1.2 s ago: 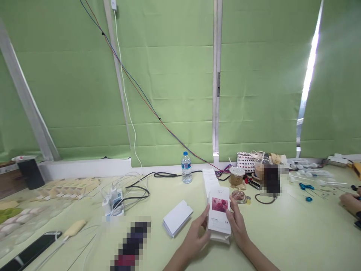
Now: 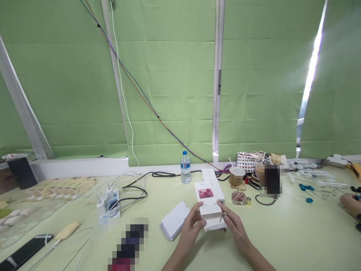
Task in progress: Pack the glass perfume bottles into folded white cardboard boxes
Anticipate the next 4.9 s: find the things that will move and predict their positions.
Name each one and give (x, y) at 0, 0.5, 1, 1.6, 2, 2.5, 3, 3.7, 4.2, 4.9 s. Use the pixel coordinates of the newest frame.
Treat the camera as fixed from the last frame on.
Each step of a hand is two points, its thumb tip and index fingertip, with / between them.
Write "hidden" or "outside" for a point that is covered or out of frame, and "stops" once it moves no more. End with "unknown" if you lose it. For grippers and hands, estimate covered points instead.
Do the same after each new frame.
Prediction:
left hand: (205, 220)/(203, 203) (206, 221)/(204, 205) (205, 219)/(202, 202) (203, 217)/(201, 201) (204, 219)/(204, 204) (205, 222)/(207, 209) stops
right hand: (226, 215)/(217, 202) (223, 214)/(217, 204) (223, 216)/(216, 204) (218, 224)/(215, 202) (220, 219)/(217, 203) (221, 217)/(218, 204) (220, 219)/(218, 207) (220, 219)/(221, 220) (220, 218)/(222, 221) (221, 218)/(216, 203)

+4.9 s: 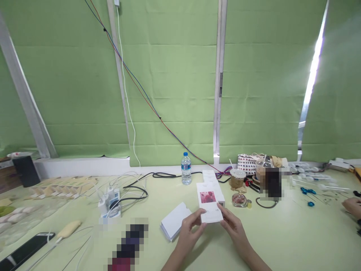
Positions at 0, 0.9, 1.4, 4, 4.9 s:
white carton with pink flower picture: (209, 204) (215, 224) (218, 233) (222, 235) (222, 235)
plain white cardboard insert: (175, 221) (175, 221) (175, 221) (190, 240) (217, 248)
left hand: (205, 224)/(206, 212) (208, 239)/(195, 205) (215, 241)/(205, 207) (181, 228)/(179, 215) (197, 235)/(204, 227)
right hand: (221, 219)/(217, 205) (223, 216)/(215, 210) (219, 222)/(215, 222) (206, 260)/(209, 229) unknown

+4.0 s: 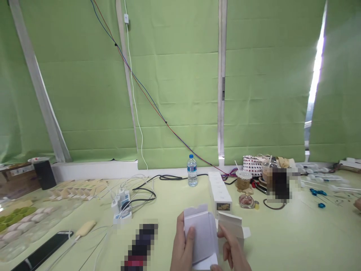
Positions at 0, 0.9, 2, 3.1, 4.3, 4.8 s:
white carton with pink flower picture: (232, 232) (232, 232) (233, 245) (232, 242) (211, 227) (208, 226)
plain white cardboard insert: (200, 236) (227, 242) (232, 222) (232, 232) (209, 219) (207, 216)
round glass perfume bottle: (246, 201) (246, 201) (246, 201) (246, 201) (246, 201) (248, 212)
gold perfume cap: (257, 205) (257, 205) (257, 205) (257, 205) (257, 205) (258, 224)
left hand: (192, 224)/(189, 213) (208, 229)/(214, 223) (226, 247)/(224, 220) (228, 235)/(227, 229) (206, 227)/(204, 213) (207, 236)/(204, 220)

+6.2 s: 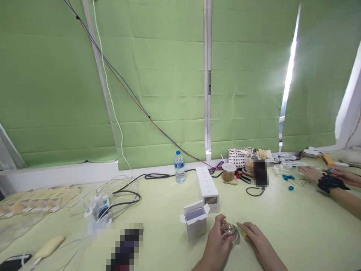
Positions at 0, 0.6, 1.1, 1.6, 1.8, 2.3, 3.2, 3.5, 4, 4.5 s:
round glass perfume bottle: (230, 233) (232, 235) (235, 239) (235, 241) (235, 241) (233, 240) (233, 238) (235, 239) (234, 240) (232, 240)
gold perfume cap: (244, 234) hidden hidden (255, 226) (255, 226) (255, 226) (255, 226) (255, 226) (250, 224) (233, 230)
left hand: (229, 240)/(228, 220) (229, 240)/(232, 226) (234, 244)/(238, 233) (236, 246)/(241, 236) (236, 245)/(241, 237) (236, 244)/(239, 230) (234, 246)/(234, 230) (236, 246)/(235, 232) (235, 247)/(235, 232) (236, 246)/(233, 228)
right hand: (247, 237)/(237, 227) (249, 233)/(244, 227) (244, 231)/(242, 229) (240, 231)/(238, 230) (240, 232)/(236, 231) (239, 233)/(234, 231) (240, 230)/(237, 226) (257, 229)/(256, 221) (252, 228)/(250, 220) (240, 233)/(233, 224)

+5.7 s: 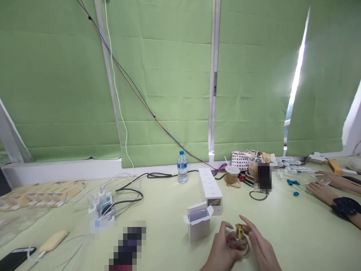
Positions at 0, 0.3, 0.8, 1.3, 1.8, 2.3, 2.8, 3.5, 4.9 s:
plain white cardboard insert: (198, 215) (198, 215) (198, 215) (197, 217) (199, 227) (199, 228) (199, 228) (200, 222) hidden
round glass perfume bottle: (237, 243) (242, 248) (241, 245) (207, 207) (199, 222) (198, 224) (197, 225) hidden hidden
gold perfume cap: (240, 231) (244, 227) (253, 234) (218, 204) (207, 215) (204, 220) (202, 221) hidden hidden
left hand: (249, 259)/(234, 232) (246, 250)/(235, 234) (228, 244)/(229, 236) (196, 234)/(195, 218) (200, 233)/(194, 224) (197, 233)/(193, 221) (197, 233)/(193, 221) (196, 236)/(194, 226) (193, 234)/(194, 221)
right hand: (250, 230)/(242, 217) (246, 226)/(240, 218) (248, 236)/(245, 227) (216, 208)/(215, 203) (210, 223)/(203, 220) (210, 223)/(196, 219) (207, 224)/(197, 224) (210, 213)/(207, 204) (208, 216)/(202, 218)

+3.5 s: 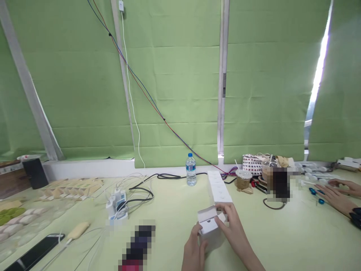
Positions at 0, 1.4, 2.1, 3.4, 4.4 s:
left hand: (204, 238)/(202, 228) (201, 237)/(202, 223) (202, 235)/(199, 224) (198, 236)/(206, 231) (200, 231)/(199, 229)
right hand: (218, 217)/(215, 207) (217, 220)/(210, 221) (216, 223)/(209, 220) (217, 225)/(209, 223) (220, 224)/(210, 220)

